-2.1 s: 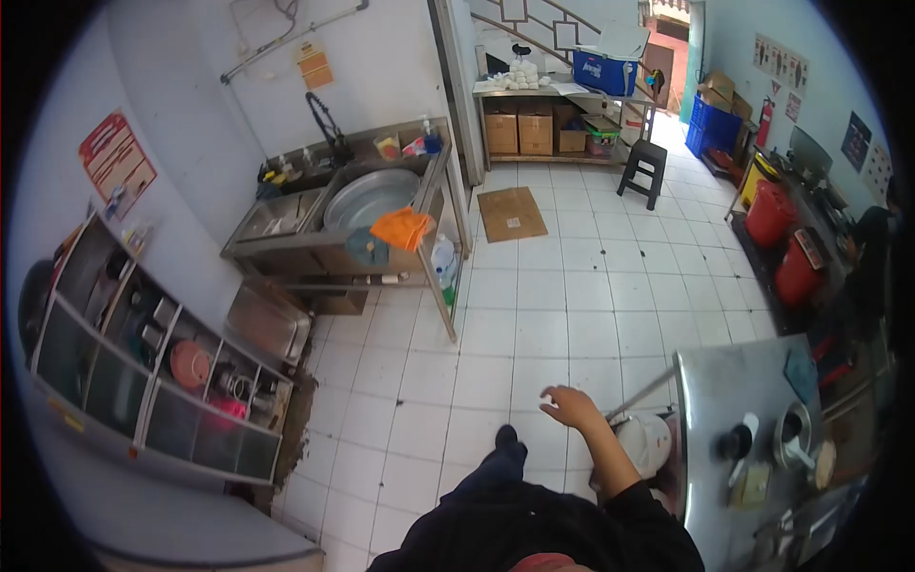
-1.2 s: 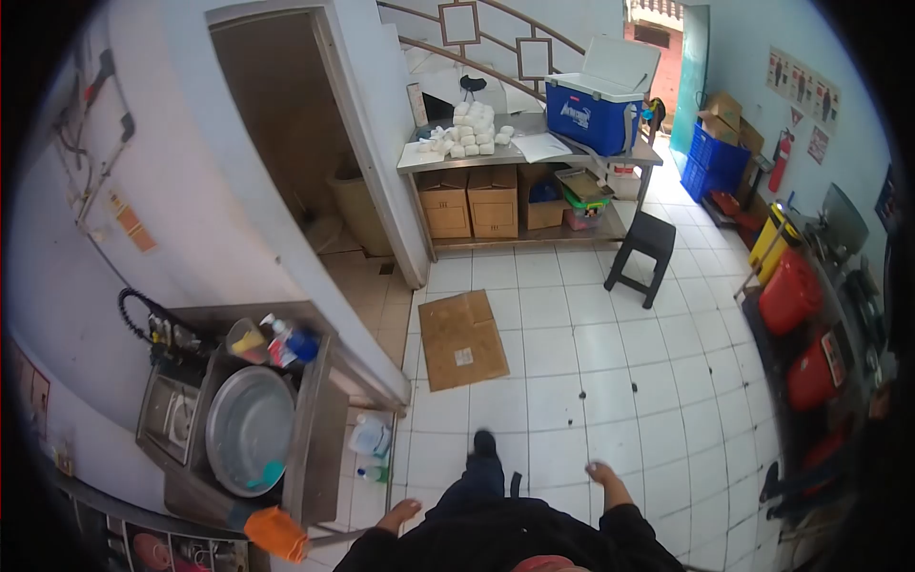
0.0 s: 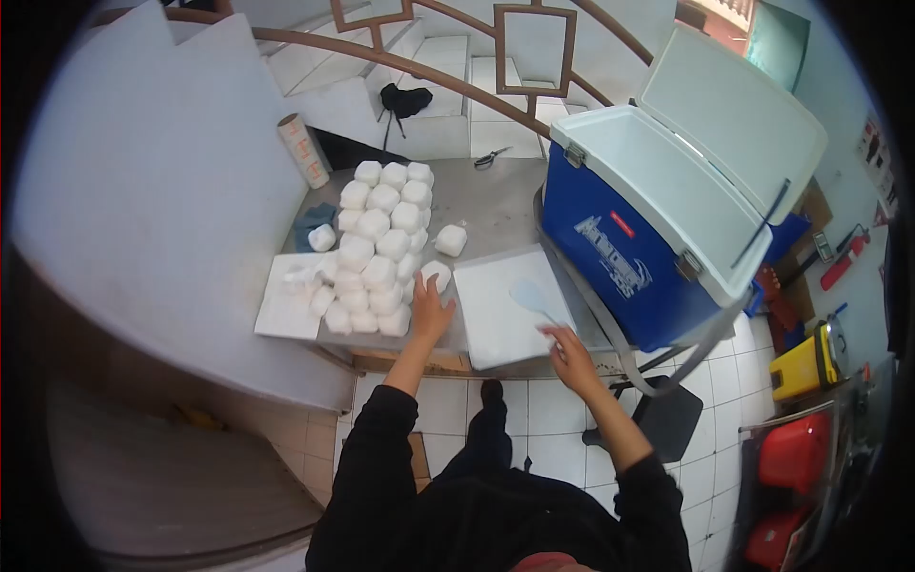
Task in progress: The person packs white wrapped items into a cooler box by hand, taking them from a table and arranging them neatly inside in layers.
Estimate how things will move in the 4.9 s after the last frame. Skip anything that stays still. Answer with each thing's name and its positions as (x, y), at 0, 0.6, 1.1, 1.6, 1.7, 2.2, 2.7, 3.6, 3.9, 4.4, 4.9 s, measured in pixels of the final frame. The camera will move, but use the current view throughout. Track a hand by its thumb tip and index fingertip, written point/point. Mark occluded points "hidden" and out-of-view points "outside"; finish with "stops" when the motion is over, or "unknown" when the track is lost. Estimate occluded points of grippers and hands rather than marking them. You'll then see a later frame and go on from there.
white wrapped packet: (452, 240) (452, 221) (609, 194) stops
white wrapped packet: (436, 276) (443, 269) (448, 226) (566, 140) (589, 125) (609, 195) (602, 197) (590, 202) stops
white wrapped packet: hidden hidden hidden hidden hidden (382, 206) (352, 238) (585, 202) (577, 203) (577, 199) (576, 195)
white wrapped packet: hidden hidden hidden hidden hidden hidden hidden (346, 262) (343, 269) (470, 120) (623, 216)
left hand: (453, 306)/(436, 280) (454, 277)/(442, 253) (465, 231)/(440, 205) (583, 142)/(545, 120) (602, 145)/(585, 104) (458, 221)/(426, 191) (363, 255)/(334, 239) (356, 267)/(325, 266) (355, 271)/(328, 273) (480, 138)/(446, 113) (399, 254)/(363, 237)
right hand: (555, 350)/(542, 332) (451, 235)/(433, 229) (622, 201)/(603, 186) (610, 186)/(599, 171) (613, 139)/(602, 113) (600, 199)/(604, 191) (593, 210)/(584, 201) (590, 233)/(572, 211) (583, 233)/(567, 206) (577, 108)/(571, 89) (630, 226)/(613, 206)

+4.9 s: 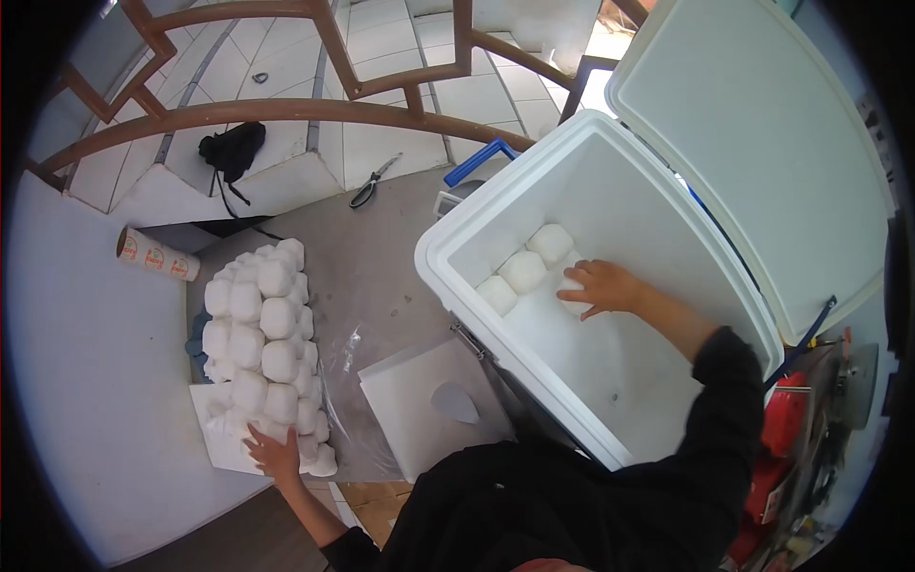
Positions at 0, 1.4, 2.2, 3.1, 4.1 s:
white wrapped packet: (575, 292) (576, 268) stops
white wrapped packet: (269, 433) (543, 313) (550, 295) stops
white wrapped packet: hidden (283, 451) (389, 412) (519, 328) (529, 322)
white wrapped packet: hidden hidden hidden (275, 448) (607, 311)
left hand: (291, 426)/(248, 420) (311, 443)/(274, 434) (444, 457)/(333, 361) (285, 441)/(260, 450) (317, 435)/(305, 391)
right hand: (584, 317)/(559, 292) (553, 337)/(530, 312) (420, 433)/(345, 465) (531, 345)/(509, 337) (593, 331)/(593, 301)

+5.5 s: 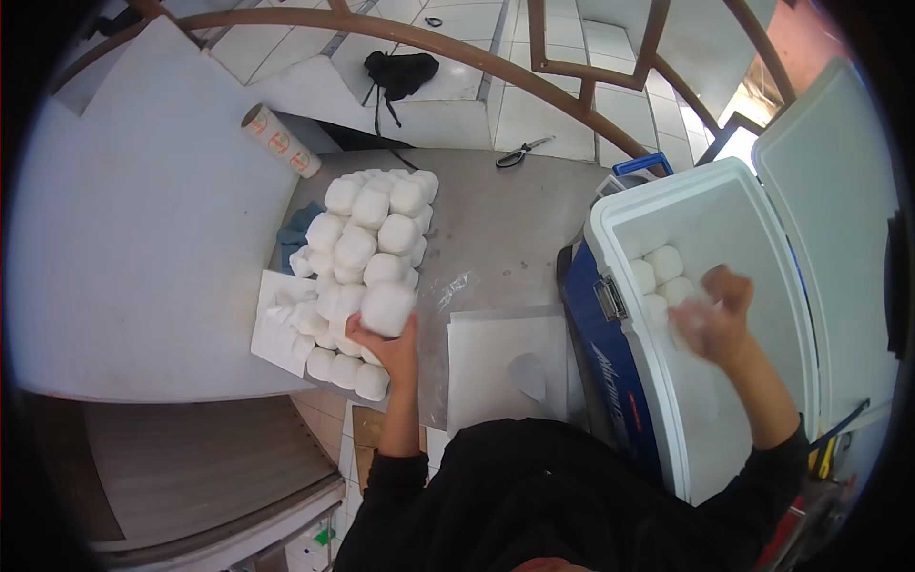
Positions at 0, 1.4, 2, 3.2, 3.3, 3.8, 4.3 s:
white wrapped packet: (386, 309) (662, 343) stops
white wrapped packet: hidden (488, 271) (631, 377) (638, 351) stops
white wrapped packet: hidden (407, 341) (378, 333) (695, 337) (695, 356) stops
left hand: (415, 315)/(362, 309) (493, 305)/(469, 268) (394, 344)/(352, 327) (417, 327)/(374, 295) (383, 345)/(346, 332) (396, 355)/(361, 355) (402, 346)/(367, 332)
right hand: (674, 309)/(674, 299) (676, 327)/(710, 278) (630, 401)/(619, 369) (684, 366)/(683, 328) (690, 378)/(686, 349) (699, 377)/(680, 365) (718, 304)/(710, 265)

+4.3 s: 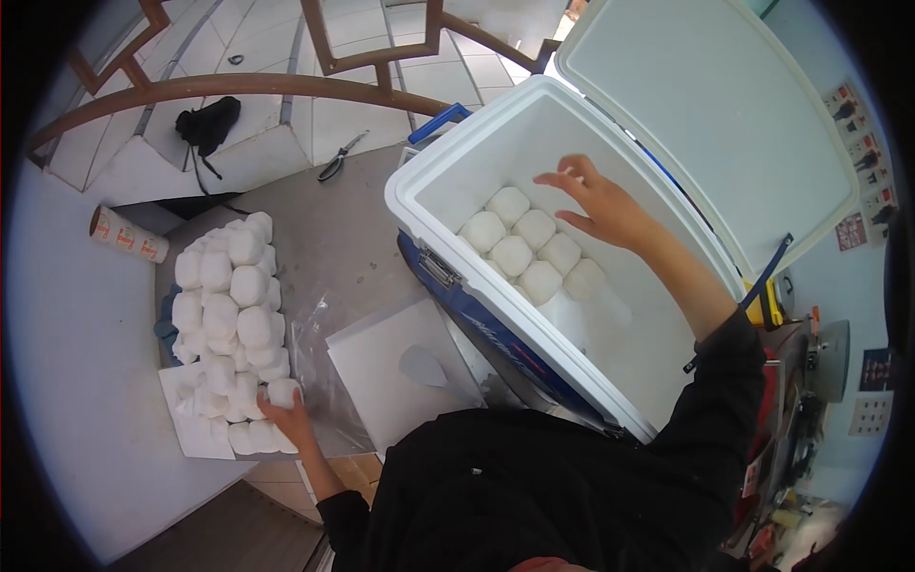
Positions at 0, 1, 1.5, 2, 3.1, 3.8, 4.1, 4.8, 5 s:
white wrapped packet: (283, 393) hidden hidden hidden (566, 303) stops
white wrapped packet: hidden (183, 398) (183, 392) (244, 344) (532, 332) stops
white wrapped packet: (289, 435) (289, 435) (289, 435) hidden (285, 429) (310, 405) (373, 345) (621, 317) (614, 304)
left hand: (296, 390)/(261, 391) (190, 398)/(171, 408) (185, 394)/(168, 390) (180, 346)/(223, 310) (303, 433)/(274, 447) (322, 408)/(293, 381) (410, 399)/(354, 308) (613, 335)/(626, 313) (595, 328)/(606, 331)
right hand: (568, 222)/(540, 188) (571, 321)/(547, 294) (571, 297)/(561, 272) (336, 338)/(283, 358) (550, 349)/(510, 320) (695, 236)/(692, 218) (739, 235)/(738, 223) (758, 203)/(757, 198) (755, 204)/(752, 199)

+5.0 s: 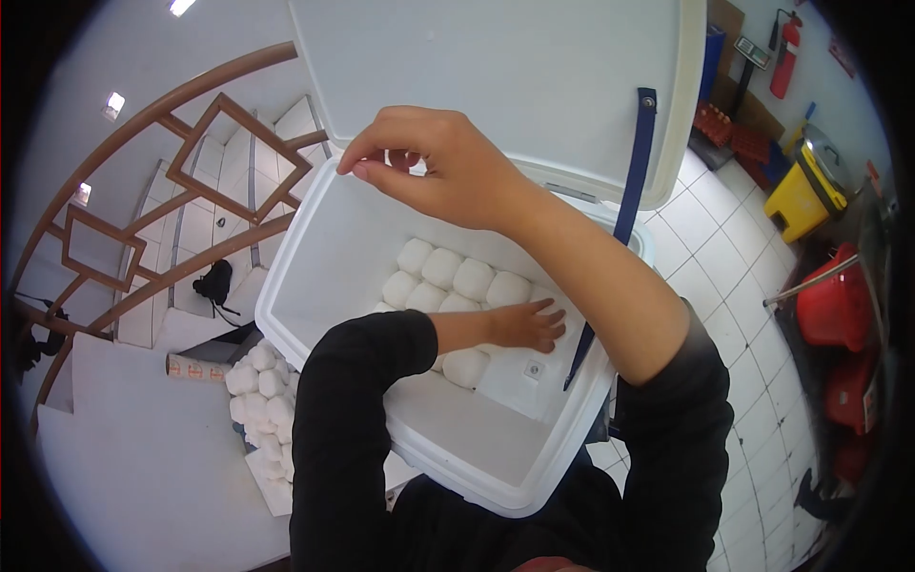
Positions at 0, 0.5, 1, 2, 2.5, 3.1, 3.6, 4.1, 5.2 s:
white wrapped packet: (253, 435) (253, 435) (253, 435) (253, 431) (214, 429) (472, 326) (503, 347) (520, 348) (511, 345)
white wrapped packet: hidden hidden hidden hidden hidden hidden hidden (257, 404) (181, 365)
left hand: (534, 341)/(549, 340) (497, 308)/(506, 290) (126, 339)/(124, 332) (260, 436)/(241, 427) (194, 438)/(206, 404) (278, 429)/(289, 416) (300, 425)/(302, 420) (270, 402)/(247, 398) (247, 414)/(222, 372)
right hand: (369, 168)/(357, 169) (286, 433)/(284, 393) outside (247, 413)/(241, 419) (216, 430)/(197, 451) (503, 341)/(459, 344) (515, 360)/(496, 378) (537, 354)/(499, 365) (303, 357)/(259, 339)

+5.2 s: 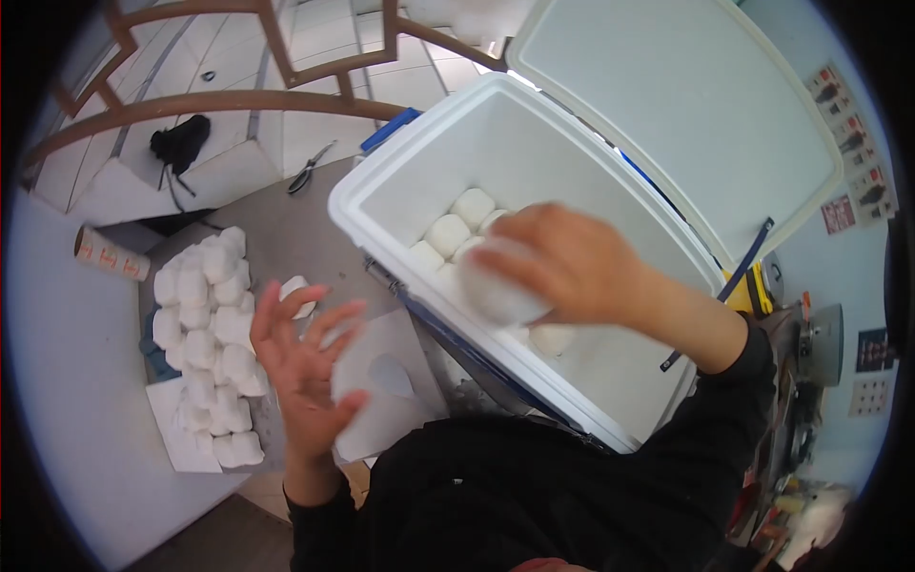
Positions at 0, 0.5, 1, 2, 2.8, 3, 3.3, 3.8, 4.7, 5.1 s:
white wrapped packet: (503, 283) (544, 349) (548, 353) (545, 339) (545, 339) (545, 339) (545, 339) (545, 339) (545, 339) hidden
white wrapped packet: hidden (284, 343) (284, 343) (284, 343) (275, 348) (269, 352) (271, 348) (374, 270) (459, 210) hidden
white wrapped packet: (296, 296) (296, 296) (296, 296) (296, 296) (296, 296) (296, 296) (296, 296) (296, 296) (287, 238) (415, 190)
left hand: (365, 382)/(277, 288) (314, 347)/(303, 328) (336, 356)/(330, 341) (342, 352)/(336, 336) (297, 352)/(265, 331) (290, 354)/(272, 337) (288, 352)/(275, 339) (358, 367)/(262, 264) (269, 245)/(291, 223) (368, 332)/(317, 262)
right hand: (517, 300)/(478, 257) (556, 383)/(527, 372) (562, 368)/(525, 360) (574, 337)/(536, 343) (494, 310)/(465, 277) (470, 271)/(447, 243) (441, 221)/(439, 176) (405, 291)/(343, 228) (442, 227)/(421, 215) (411, 215)/(388, 185)

